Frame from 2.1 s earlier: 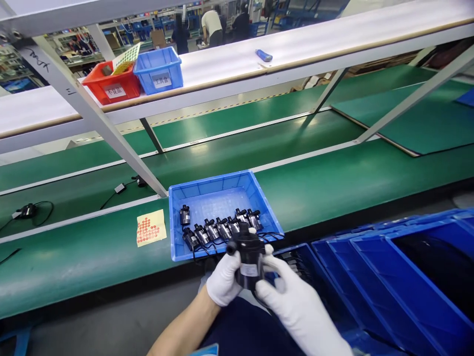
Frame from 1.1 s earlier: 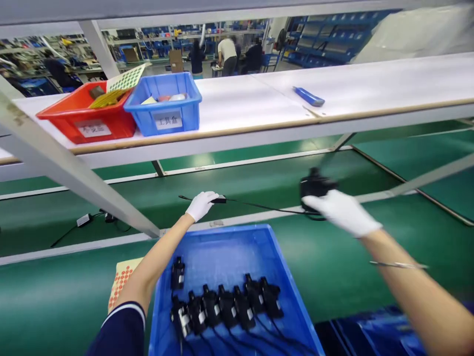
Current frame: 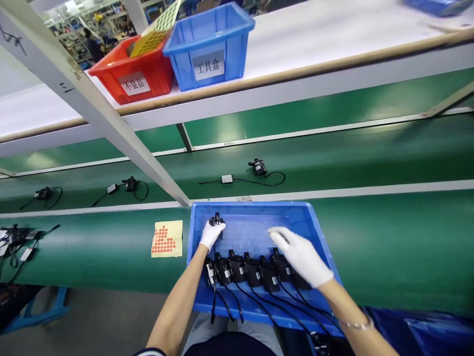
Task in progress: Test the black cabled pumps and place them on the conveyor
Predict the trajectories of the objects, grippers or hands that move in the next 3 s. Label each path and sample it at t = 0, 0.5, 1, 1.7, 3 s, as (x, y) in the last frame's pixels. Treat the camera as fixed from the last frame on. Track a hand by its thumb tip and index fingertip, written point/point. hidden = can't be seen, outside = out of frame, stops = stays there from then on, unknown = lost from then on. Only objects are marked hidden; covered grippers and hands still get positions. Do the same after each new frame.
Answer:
black cabled pump: (216, 222) (247, 320) outside hidden hidden
left hand: (224, 223)/(221, 221) (232, 307)/(261, 312) outside outside outside/(259, 340)
right hand: (270, 232)/(266, 235) outside unknown

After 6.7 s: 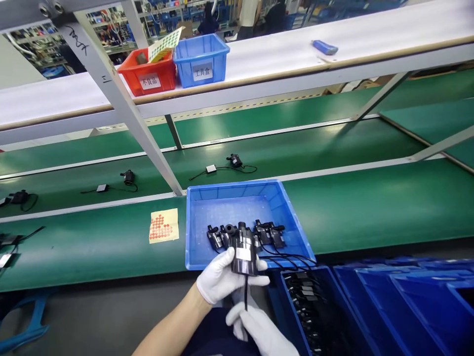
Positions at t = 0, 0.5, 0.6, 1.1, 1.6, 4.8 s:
black cabled pump: (244, 251) (345, 332) outside outside outside (319, 122)
left hand: (234, 248)/(254, 252) outside/(299, 269) outside/(304, 270) outside/(313, 279) outside/(295, 273) (245, 154)/(243, 157)

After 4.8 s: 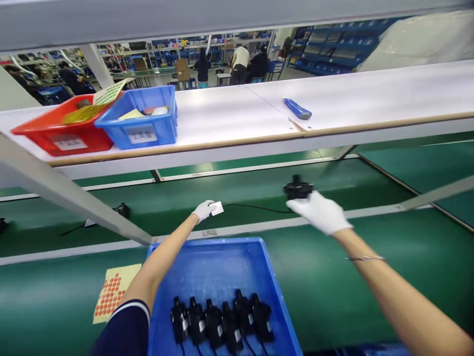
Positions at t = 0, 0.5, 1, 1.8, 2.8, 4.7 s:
black cabled pump: (298, 190) (239, 198) (98, 212) stops
black cabled pump: (179, 320) (179, 320) (176, 294) outside outside outside
left hand: (220, 205)/(219, 208) (179, 260)/(177, 253) (180, 294)/(182, 296) outside unknown
right hand: (289, 200)/(300, 202) (237, 201)/(244, 202) (232, 300)/(229, 299) unknown

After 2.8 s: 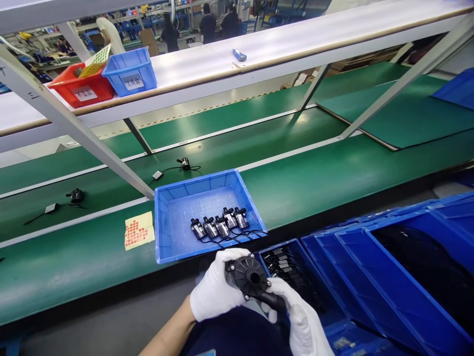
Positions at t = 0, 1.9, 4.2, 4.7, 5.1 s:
black cabled pump: (250, 276) (232, 267) (225, 146) (209, 154) (209, 154)
black cabled pump: (199, 229) (199, 229) (199, 229) (198, 224) (196, 201)
left hand: (257, 296)/(244, 257) (217, 265)/(218, 254) (202, 160)/(201, 155) (204, 224)/(198, 224) (193, 196)/(200, 199)
right hand: (289, 304)/(260, 289) (251, 253)/(248, 273) (224, 151)/(230, 150) (221, 157)/(222, 158) (204, 229)/(206, 227)

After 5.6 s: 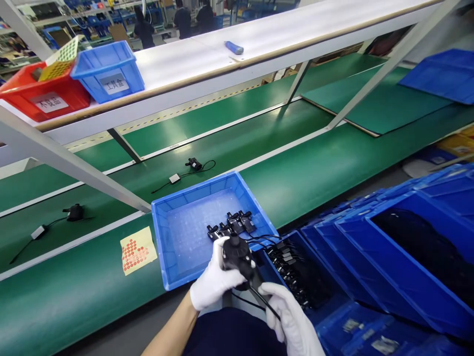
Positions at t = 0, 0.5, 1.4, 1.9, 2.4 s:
black cabled pump: (238, 257) (291, 299) (291, 297) (283, 295) (281, 292)
left hand: (247, 277)/(237, 245) (296, 319)/(273, 261) (316, 331)/(262, 257) (302, 322)/(255, 255) (301, 320)/(255, 254)
right hand: (278, 305)/(261, 286) (356, 348)/(300, 316) (343, 332)/(305, 313) (331, 327)/(293, 308) (325, 322)/(292, 309)

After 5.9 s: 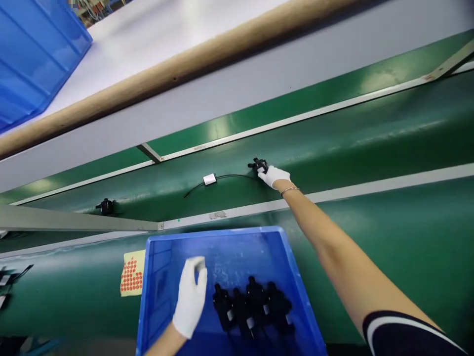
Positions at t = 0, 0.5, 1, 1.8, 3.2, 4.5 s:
black cabled pump: (259, 166) (225, 208) stops
black cabled pump: (224, 308) (216, 282) outside hidden hidden hidden
left hand: (205, 266)/(203, 258) (220, 281)/(223, 287) outside unknown
right hand: (257, 173)/(266, 172) outside/(282, 328) outside unknown

